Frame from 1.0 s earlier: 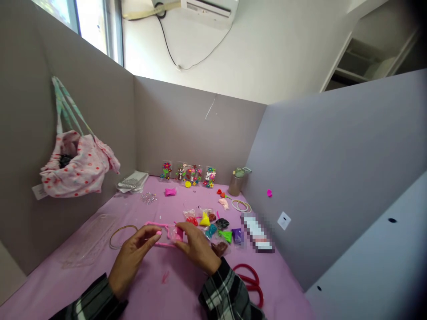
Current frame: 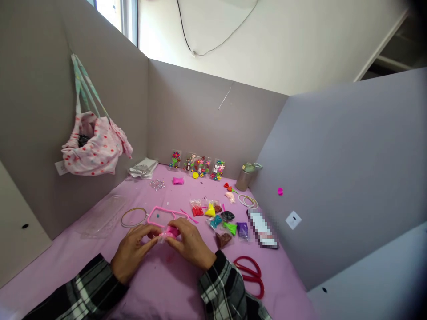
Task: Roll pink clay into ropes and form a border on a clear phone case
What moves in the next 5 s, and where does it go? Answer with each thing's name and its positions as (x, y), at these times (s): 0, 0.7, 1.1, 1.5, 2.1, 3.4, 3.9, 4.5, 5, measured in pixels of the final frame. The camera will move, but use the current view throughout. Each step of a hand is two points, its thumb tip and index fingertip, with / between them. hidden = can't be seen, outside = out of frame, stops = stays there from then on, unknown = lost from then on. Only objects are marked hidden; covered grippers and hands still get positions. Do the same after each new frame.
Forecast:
clear phone case with pink clay border: (167, 219) (167, 219) (167, 219) (166, 220) (168, 222) (171, 209) stops
small bag of pink clay: (171, 232) (168, 235) (166, 235) (181, 224) (196, 211) hidden hidden hidden hidden
left hand: (162, 236)/(162, 237) (163, 233)/(160, 231) (158, 231)/(155, 234) (169, 214)/(170, 217) (175, 213)/(172, 211) (171, 205)/(168, 206) (172, 207)/(169, 207) stops
right hand: (166, 240)/(167, 231) (164, 239)/(163, 230) (162, 239)/(163, 232) (177, 224)/(178, 212) (195, 209)/(197, 200) (179, 203)/(178, 206) (183, 202)/(180, 207) (183, 202)/(184, 205) (184, 201)/(185, 205)

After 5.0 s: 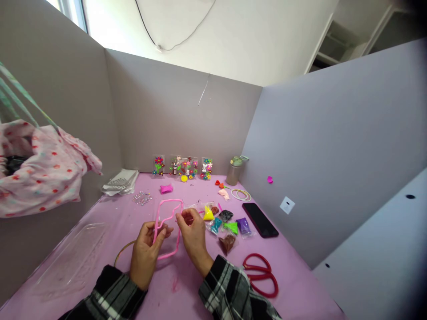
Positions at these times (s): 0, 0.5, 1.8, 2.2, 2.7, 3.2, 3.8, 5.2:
clear phone case with pink clay border: (167, 228) (167, 229) (163, 228) (163, 227) (163, 226) (161, 221) (160, 221) (169, 258)
left hand: (168, 228)/(161, 226) (167, 227)/(162, 226) (163, 223)/(158, 223) (165, 223)/(159, 224) (165, 224)/(159, 223) (149, 215)/(157, 215) (159, 220)/(158, 211) (175, 240)/(177, 241)
right hand: (178, 214)/(180, 218) (179, 214)/(179, 217) (180, 213)/(178, 218) (177, 214)/(177, 219) (177, 215)/(176, 219) (173, 220)/(174, 219) (173, 218)/(173, 219) (183, 244)/(181, 244)

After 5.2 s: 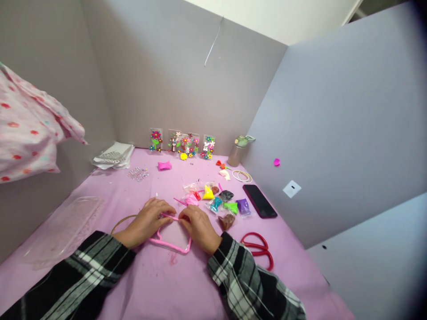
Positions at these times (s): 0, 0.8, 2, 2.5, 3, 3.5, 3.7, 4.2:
left hand: (174, 217)/(175, 218) (174, 218)/(173, 219) (167, 216)/(167, 219) (164, 215)/(164, 219) (163, 215)/(162, 219) (158, 212)/(158, 216) (155, 211)/(155, 214) (154, 212)/(154, 215)
right hand: (181, 221)/(179, 221) (180, 219)/(179, 220) (176, 221)/(175, 221) (170, 219)/(170, 217) (166, 218)/(166, 219) (165, 216)/(164, 218) (164, 217)/(164, 217) (161, 215)/(161, 216)

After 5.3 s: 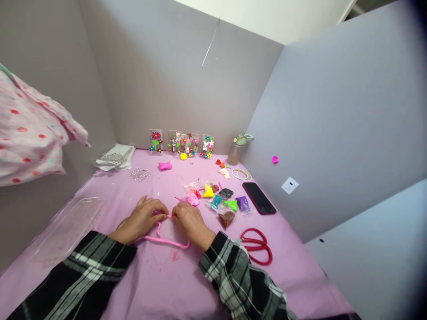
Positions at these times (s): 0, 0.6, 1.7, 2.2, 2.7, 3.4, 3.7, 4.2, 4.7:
clear phone case with pink clay border: (166, 229) (168, 230) (170, 231) (169, 230) (170, 230) (164, 246) stops
left hand: (167, 216)/(167, 218) (175, 217)/(174, 218) (185, 218)/(185, 220) (187, 221)/(185, 222) (189, 221)/(190, 221) (173, 214)/(173, 221) (182, 221)/(184, 219) (183, 221)/(185, 223) (182, 221)/(182, 224)
right hand: (175, 215)/(174, 218) (179, 217)/(179, 218) (190, 219)/(188, 222) (190, 219)/(189, 222) (198, 220)/(198, 224) (192, 224)/(188, 218) (188, 226)/(190, 224) (188, 225)/(189, 224) (188, 222)/(187, 222)

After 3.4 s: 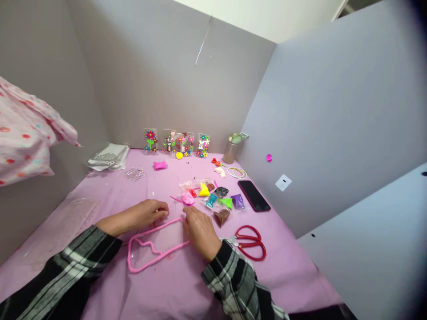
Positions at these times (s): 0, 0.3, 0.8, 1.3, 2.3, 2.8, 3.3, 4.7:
clear phone case with pink clay border: (159, 244) (159, 245) (161, 245) (161, 244) (162, 244) (160, 245) (157, 250) (159, 254)
left hand: (168, 213)/(167, 220) (177, 220)/(179, 218) (178, 220)/(180, 222) (177, 220)/(177, 223) (181, 219)/(183, 222) (168, 209)/(170, 213) (166, 228)/(171, 214) (157, 235)/(158, 239)
right hand: (187, 222)/(183, 217) (183, 224)/(185, 223) (183, 223)/(184, 222) (183, 221)/(182, 220) (184, 223)/(185, 223) (195, 220)/(191, 224) (183, 231)/(184, 229) (173, 231)/(171, 229)

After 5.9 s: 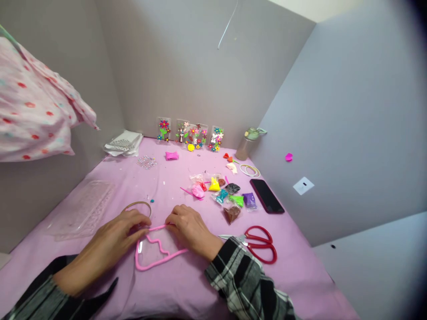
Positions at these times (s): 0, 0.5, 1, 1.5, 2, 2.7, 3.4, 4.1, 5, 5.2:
clear phone case with pink clay border: (165, 245) (163, 248) (163, 248) (163, 248) (166, 247) (162, 240) (171, 191) stops
left hand: (150, 229)/(149, 228) (154, 229)/(152, 234) (149, 230)/(145, 236) (142, 231)/(139, 232) (126, 275)/(129, 244) (141, 227)/(131, 217) (155, 170)/(158, 165) (165, 189)/(156, 185) (162, 187)/(157, 189) (163, 187)/(157, 188)
right hand: (166, 227)/(166, 226) (159, 230)/(161, 230) (156, 231)/(159, 231) (159, 226)/(162, 226) (191, 222)/(186, 216) (186, 230)/(185, 219) (177, 196)/(178, 196) (174, 194)/(177, 195) (173, 194)/(176, 194) (177, 190)/(177, 191)

